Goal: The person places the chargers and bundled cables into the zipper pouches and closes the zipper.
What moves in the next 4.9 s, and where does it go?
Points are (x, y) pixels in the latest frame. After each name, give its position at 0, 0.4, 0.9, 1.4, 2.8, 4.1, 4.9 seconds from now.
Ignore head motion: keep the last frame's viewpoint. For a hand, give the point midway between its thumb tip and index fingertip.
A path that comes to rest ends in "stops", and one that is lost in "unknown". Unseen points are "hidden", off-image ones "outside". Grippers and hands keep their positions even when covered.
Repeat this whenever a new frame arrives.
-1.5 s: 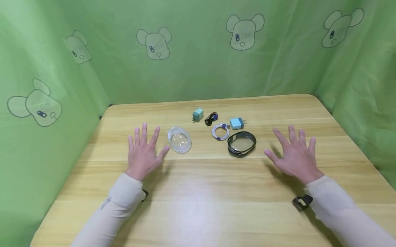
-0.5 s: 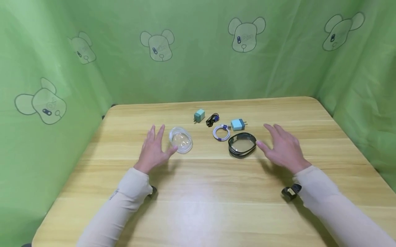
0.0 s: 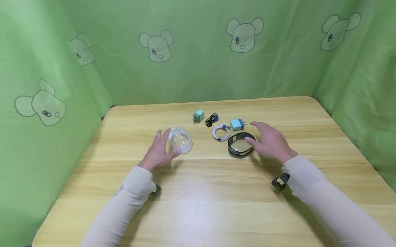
clear zipper pouch with white trim: (181, 140) (181, 140) (181, 140) (181, 140) (183, 141) (182, 138) (183, 132)
right hand: (257, 130) (251, 131) (244, 131) (238, 132) (230, 136) (231, 142) (236, 136)

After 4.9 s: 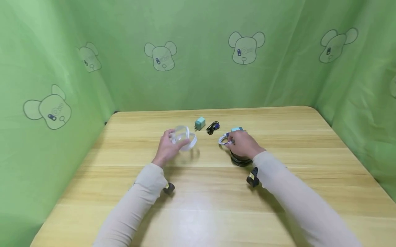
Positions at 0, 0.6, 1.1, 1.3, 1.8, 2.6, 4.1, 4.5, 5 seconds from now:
clear zipper pouch with white trim: (184, 139) (182, 138) (179, 133) (177, 131) (176, 131) (181, 133) (187, 135) stops
coiled white cable: (226, 140) (229, 137) (229, 136) (228, 136) (227, 134) (227, 133) (224, 129) stops
left hand: (191, 134) (186, 131) (181, 129) (178, 127) (180, 127) (183, 127) (188, 128) stops

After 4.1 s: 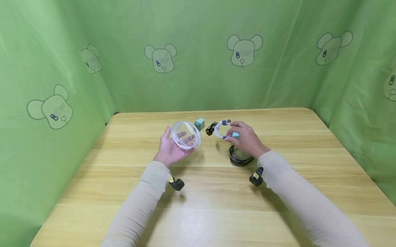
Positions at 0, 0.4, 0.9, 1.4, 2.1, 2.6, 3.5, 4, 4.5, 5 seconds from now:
clear zipper pouch with white trim: (186, 135) (187, 136) (187, 136) (188, 136) (189, 136) (189, 136) (190, 137) (191, 137) stops
coiled white cable: (223, 130) (222, 130) (220, 129) (218, 127) (215, 127) (213, 128) (211, 129) (209, 130) (207, 132) (205, 133)
left hand: (188, 128) (189, 129) (190, 128) (191, 129) (191, 129) (192, 129) (193, 129) (194, 129) stops
right hand: (236, 138) (235, 137) (234, 137) (232, 137) (229, 136) (228, 137) (225, 138) (225, 139) stops

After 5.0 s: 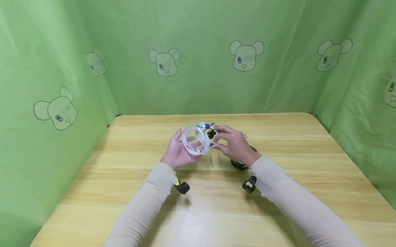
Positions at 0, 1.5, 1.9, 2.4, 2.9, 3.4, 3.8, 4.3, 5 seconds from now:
left hand: (199, 132) (203, 131) (203, 130) (204, 129) stops

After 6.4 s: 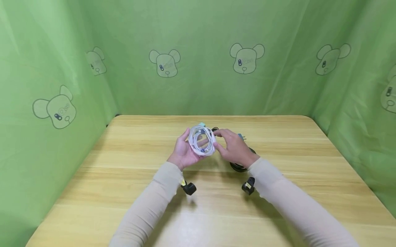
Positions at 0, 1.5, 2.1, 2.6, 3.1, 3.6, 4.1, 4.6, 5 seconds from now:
right hand: (222, 138) (236, 134) (242, 135) (243, 137) (244, 138) (245, 138) (246, 137) (245, 136) (243, 136)

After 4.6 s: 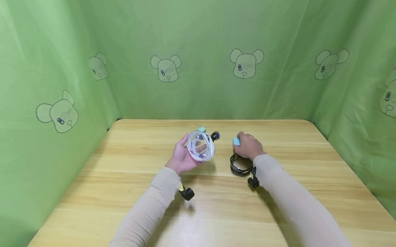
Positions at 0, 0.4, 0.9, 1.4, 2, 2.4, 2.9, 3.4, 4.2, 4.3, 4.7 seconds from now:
two-tone blue charger: (237, 141) (235, 141) (232, 139) (230, 138) (228, 139) (227, 139) (225, 139) (223, 138) (220, 139) stops
right hand: (246, 140) (243, 140) (239, 139) (237, 138) (235, 139) (234, 139) (232, 140) (230, 139) (228, 139) stops

